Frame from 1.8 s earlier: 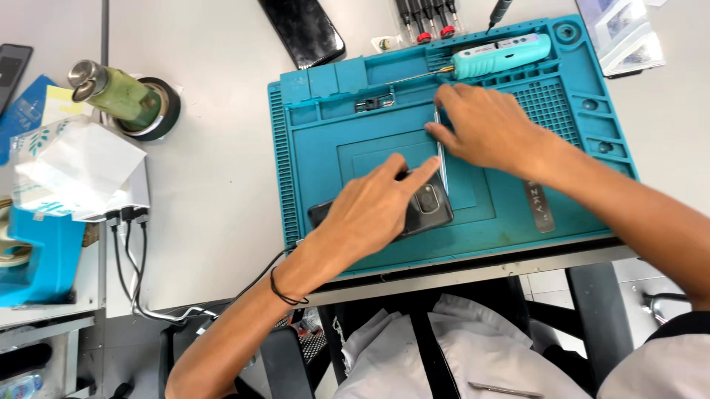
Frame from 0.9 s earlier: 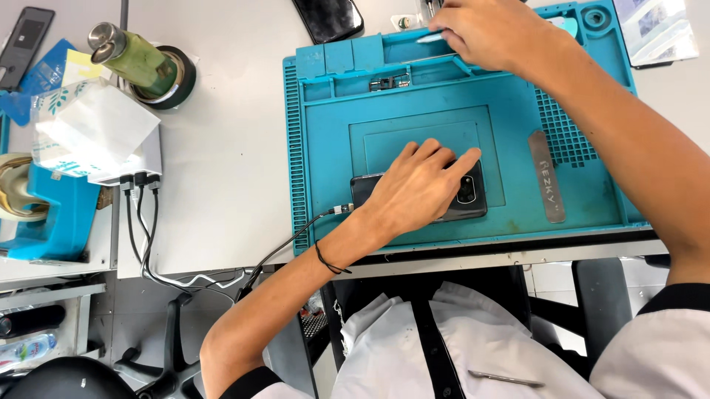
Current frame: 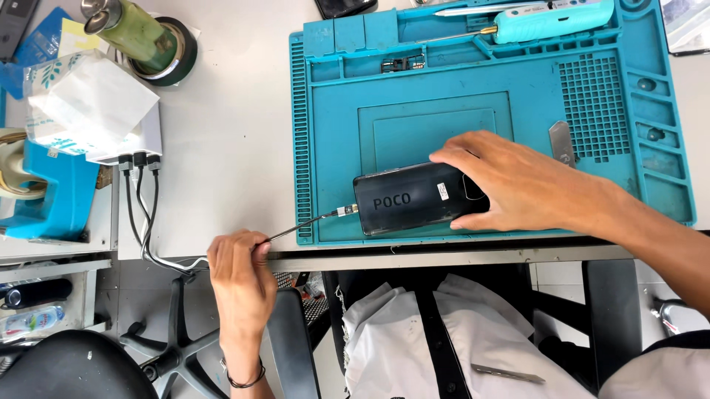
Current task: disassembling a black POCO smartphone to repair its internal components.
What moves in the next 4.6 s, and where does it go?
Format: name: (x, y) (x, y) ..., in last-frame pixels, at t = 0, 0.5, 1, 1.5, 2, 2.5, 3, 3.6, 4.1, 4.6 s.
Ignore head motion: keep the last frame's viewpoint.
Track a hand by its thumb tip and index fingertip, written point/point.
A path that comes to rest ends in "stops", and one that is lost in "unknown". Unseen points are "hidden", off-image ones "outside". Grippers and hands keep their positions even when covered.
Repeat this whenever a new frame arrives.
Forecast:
black POCO smartphone: (422, 197) (439, 140) (434, 147) (430, 146) (430, 150) (430, 150) (431, 149) (431, 147) (431, 150) (434, 156)
black phone back cover: (422, 197) (439, 140) (434, 147) (430, 146) (430, 150) (430, 150) (431, 149) (431, 147) (431, 150) (434, 156)
black charging cable: (277, 235) (279, 154) (281, 176) (265, 200) (291, 236) (289, 246) (366, 291) (347, 312) stops
left hand: (258, 244)/(265, 242) (255, 157)/(260, 155) (287, 178)/(294, 164) (360, 157)/(362, 150) (361, 161)/(363, 155) (335, 164)/(337, 162) (445, 326)/(447, 315) (403, 216)/(410, 200) (416, 184)/(416, 158) (418, 193)/(422, 141)
right hand: (459, 227)/(437, 156) (471, 180)/(462, 109) (464, 183)/(452, 121) (450, 180)/(433, 128) (454, 183)/(436, 128) (455, 184)/(435, 131) (462, 178)/(443, 136) (482, 176)/(470, 132) (486, 168)/(471, 144) (533, 151)/(528, 113)

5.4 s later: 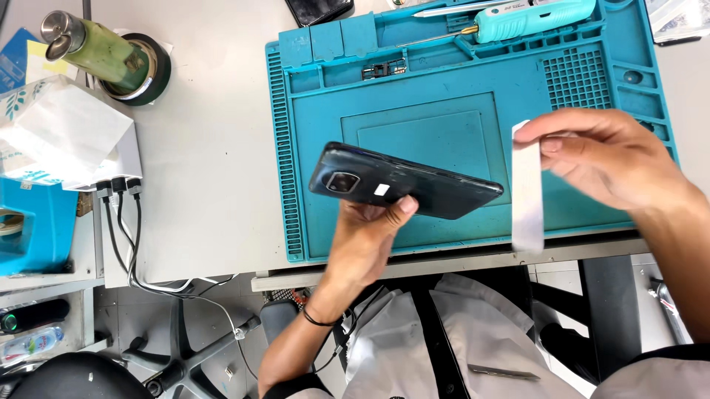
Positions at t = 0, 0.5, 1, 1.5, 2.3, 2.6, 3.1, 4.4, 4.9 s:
black POCO smartphone: (405, 181) (421, 190) (428, 199) (404, 210) (383, 216) (409, 211) (426, 206) (416, 198) (383, 196)
black phone back cover: (405, 186) (421, 195) (428, 203) hidden hidden hidden (426, 210) (414, 202) (383, 200)
flat metal pry tool: (527, 186) (514, 187) (611, 155) (448, 180) (443, 215) (497, 204) (577, 179) (562, 149) (516, 238)
left hand: (413, 204)/(400, 176) (420, 206)/(399, 186) (393, 218)/(391, 199) (394, 220)/(388, 204) (391, 221)/(390, 207) (392, 223)/(391, 204) (390, 224)/(388, 207) (388, 213)/(391, 195) (380, 212)/(377, 187)
right hand: (534, 150)/(507, 140) (479, 194)/(496, 153) (548, 167)/(513, 150) (408, 214)/(379, 208) (411, 219)/(372, 223) (454, 213)/(425, 211) (537, 192)/(516, 184) (460, 189)/(456, 167) (402, 220)/(394, 200)

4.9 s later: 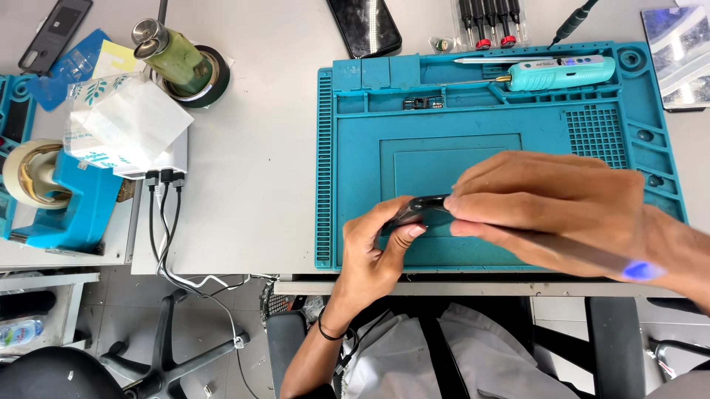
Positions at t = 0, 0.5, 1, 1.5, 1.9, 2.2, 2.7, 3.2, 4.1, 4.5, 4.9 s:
black POCO smartphone: (424, 212) (412, 215) (414, 211) (424, 206) (424, 202) (423, 203) (412, 203) (392, 213) (411, 213) (416, 211) (430, 209)
black phone back cover: (424, 215) (410, 218) (414, 216) (422, 213) (422, 209) (421, 211) (412, 207) (412, 211) (413, 216) (421, 214) (430, 214)
flat metal pry tool: (566, 246) (441, 159) (480, 177) (575, 162) (573, 183) (563, 184) (503, 181) (434, 194) (416, 171) (435, 170) (482, 166)
left hand: (420, 225)/(419, 203) (454, 228)/(386, 172) (459, 207)/(379, 174) (463, 206)/(388, 189) (461, 203)/(387, 188) (461, 210)/(385, 196) (454, 216)/(386, 199) (404, 218)/(391, 202) (393, 216)/(385, 209) stops
right hand: (459, 227)/(457, 206) (401, 199)/(395, 196) (417, 203)/(405, 194) (490, 189)/(475, 181) (504, 191)/(490, 182) (496, 196)/(484, 192) (459, 200)/(442, 203) (412, 213)/(397, 211) (401, 203)/(402, 210) (417, 201)/(418, 210) (460, 200)/(455, 206)

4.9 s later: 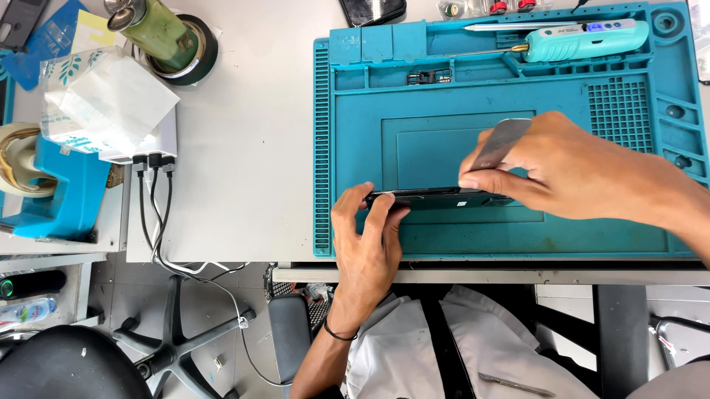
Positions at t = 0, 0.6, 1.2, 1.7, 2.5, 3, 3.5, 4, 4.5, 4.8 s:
black POCO smartphone: (436, 196) (441, 190) (448, 196) (450, 196) (452, 191) (453, 191) (454, 189) (453, 188) (455, 193) (456, 200)
black phone back cover: (436, 202) (443, 196) (450, 201) (451, 201) (452, 199) (455, 198) (456, 198) (456, 198) (455, 206) (456, 211)
flat metal pry tool: (496, 150) (528, 138) (583, 150) (599, 154) (606, 181) (629, 186) (618, 186) (607, 186) (602, 193) (594, 149)
left hand: (395, 206)/(390, 197) (442, 205)/(439, 186) (437, 211)/(445, 199) (435, 210)/(444, 202) (431, 202)/(445, 196) (431, 201)/(446, 196) (431, 201)/(447, 196) (436, 203)/(447, 195) (430, 209)/(447, 195) (431, 216)/(447, 202)
right hand: (470, 188)/(464, 193) (486, 179)/(473, 184) (526, 189)/(503, 189) (543, 191)/(520, 191) (565, 202)/(538, 192) (551, 202)/(540, 192) (540, 206)/(541, 198) (531, 206)/(537, 194) (531, 219)/(532, 209) (552, 186)/(566, 142)

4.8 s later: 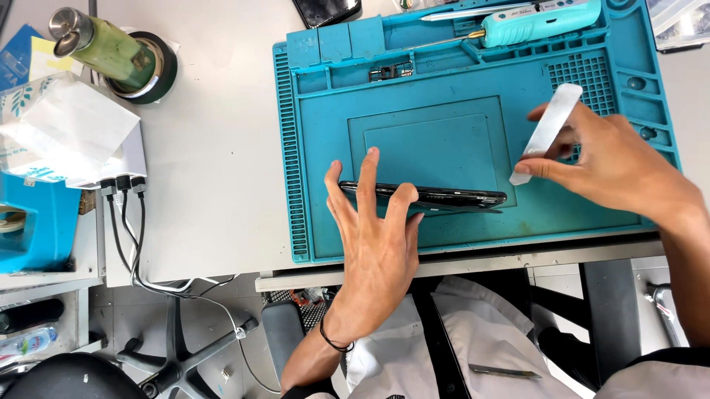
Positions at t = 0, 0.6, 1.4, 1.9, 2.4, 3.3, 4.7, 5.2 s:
black POCO smartphone: (423, 195) (424, 195) (419, 176) (414, 173) (408, 171) (418, 183) (417, 173) (417, 184)
black phone back cover: (424, 206) (426, 204) (396, 240) (337, 249) (243, 210) (174, 243) (245, 171) (245, 171)
flat metal pry tool: (546, 133) (521, 105) stops
left hand: (401, 212)/(413, 198) (412, 203)/(413, 199) (420, 227)/(383, 205) (356, 196)/(339, 194) (285, 177)/(305, 172) (145, 226)/(158, 207) (414, 217)/(393, 154) (409, 219)/(396, 163)
right hand: (520, 171)/(532, 125) (485, 193)/(470, 186) (469, 148)/(464, 154) (463, 136)/(456, 150) (457, 128)/(458, 146) (465, 139)/(465, 153) unknown

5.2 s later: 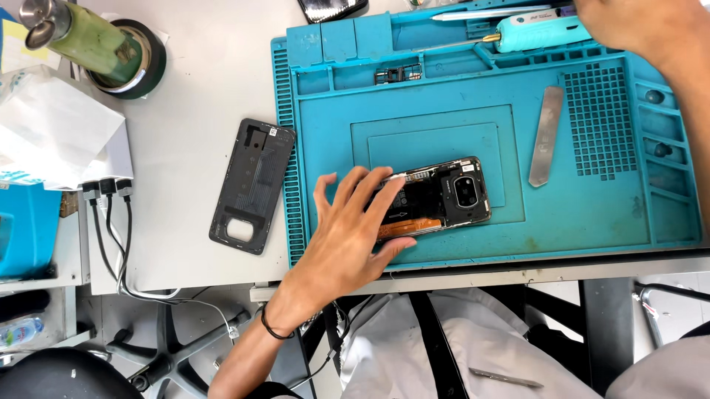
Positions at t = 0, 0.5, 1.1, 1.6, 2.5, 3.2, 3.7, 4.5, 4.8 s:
black POCO smartphone: (422, 199) (419, 207) (413, 207) stops
black precision screwdriver: hidden hidden (485, 134) (461, 157) (446, 164) (510, 158) outside hidden hidden
left hand: (413, 239)/(402, 182) (411, 246)/(407, 180) (437, 249)/(431, 168) (438, 249)/(431, 169) (438, 253)/(427, 172) (421, 186)/(435, 183) (299, 104)/(313, 91) (288, 104)/(308, 79) (304, 103)/(322, 88)

